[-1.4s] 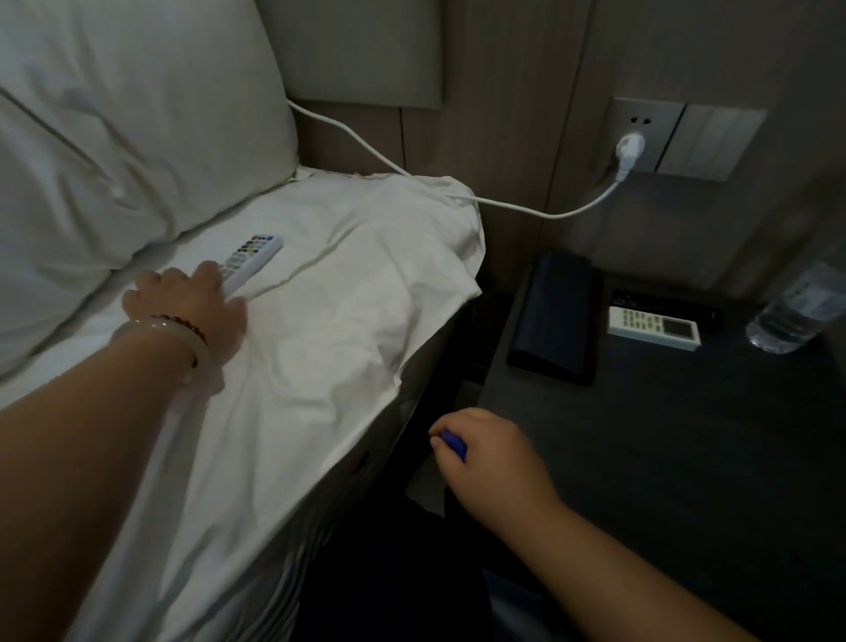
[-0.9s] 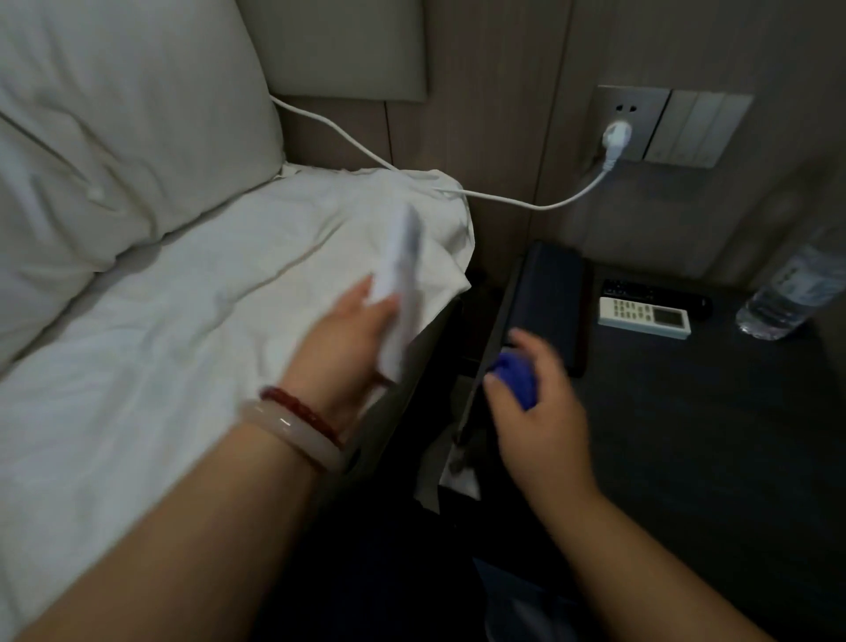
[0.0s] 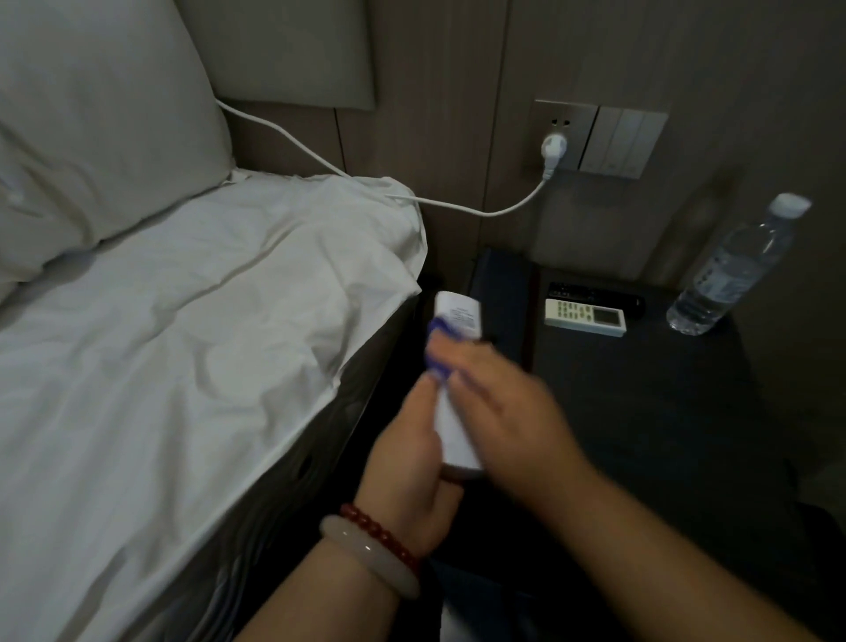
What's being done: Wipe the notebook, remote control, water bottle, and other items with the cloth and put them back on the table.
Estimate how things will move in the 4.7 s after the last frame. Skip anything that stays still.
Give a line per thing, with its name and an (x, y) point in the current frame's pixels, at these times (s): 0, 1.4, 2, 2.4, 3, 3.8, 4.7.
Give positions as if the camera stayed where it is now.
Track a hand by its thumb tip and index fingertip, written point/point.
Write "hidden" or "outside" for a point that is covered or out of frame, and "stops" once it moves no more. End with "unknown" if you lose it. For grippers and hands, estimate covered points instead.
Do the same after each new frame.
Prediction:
white TV remote with colored buttons: (457, 384) (534, 405) (529, 389) (539, 401) (562, 434) (598, 391) (608, 341)
blue cloth with black edge: (442, 347) (555, 502) (534, 399) (518, 446) (626, 367) (662, 448) (650, 410)
left hand: (460, 394)/(479, 382) (527, 408)/(531, 382) (506, 394)/(539, 394) (498, 380)/(538, 385) (514, 405)/(562, 400) (581, 420)/(582, 377) (581, 349)/(578, 316)
right hand: (453, 376)/(432, 339) (537, 371)/(515, 369) (491, 463)/(457, 411) (511, 441)/(477, 401) (641, 317)/(626, 295) (669, 377)/(659, 372) (673, 337)/(673, 340)

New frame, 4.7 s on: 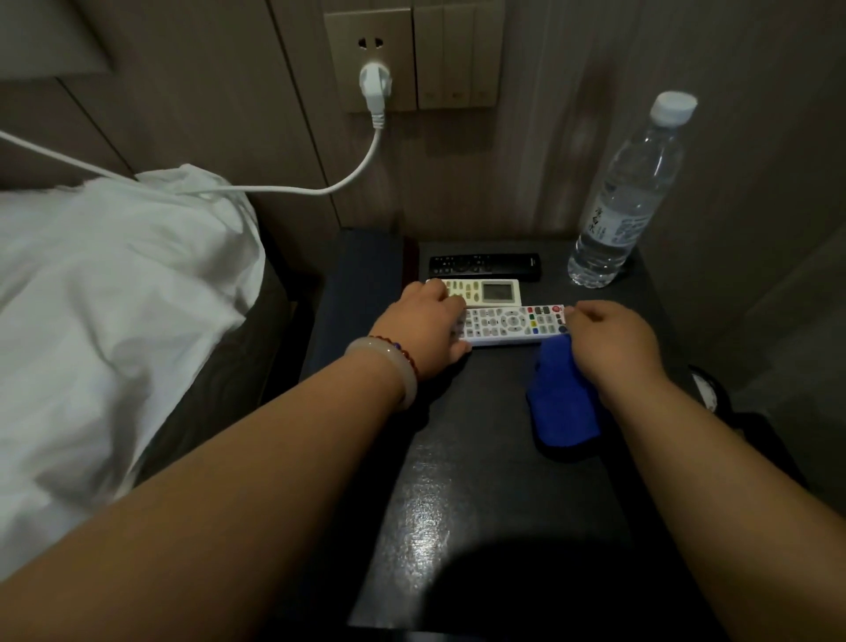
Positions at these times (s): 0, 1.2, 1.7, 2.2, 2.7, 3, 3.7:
blue cloth with black edge: (563, 397) (518, 535) (594, 615) (568, 617) (542, 576) (548, 542) (532, 529)
left hand: (471, 340)/(463, 297) (505, 500)/(507, 491) (593, 606)/(559, 476) (491, 572)/(483, 563) (438, 540)/(435, 495) (510, 538)/(501, 471) (502, 505)/(493, 464)
right hand: (572, 303)/(575, 303) (541, 440)/(533, 436) (545, 475)/(535, 504) (666, 565)/(658, 528) (652, 539)/(660, 512) (592, 531)/(591, 464) (564, 501)/(563, 444)

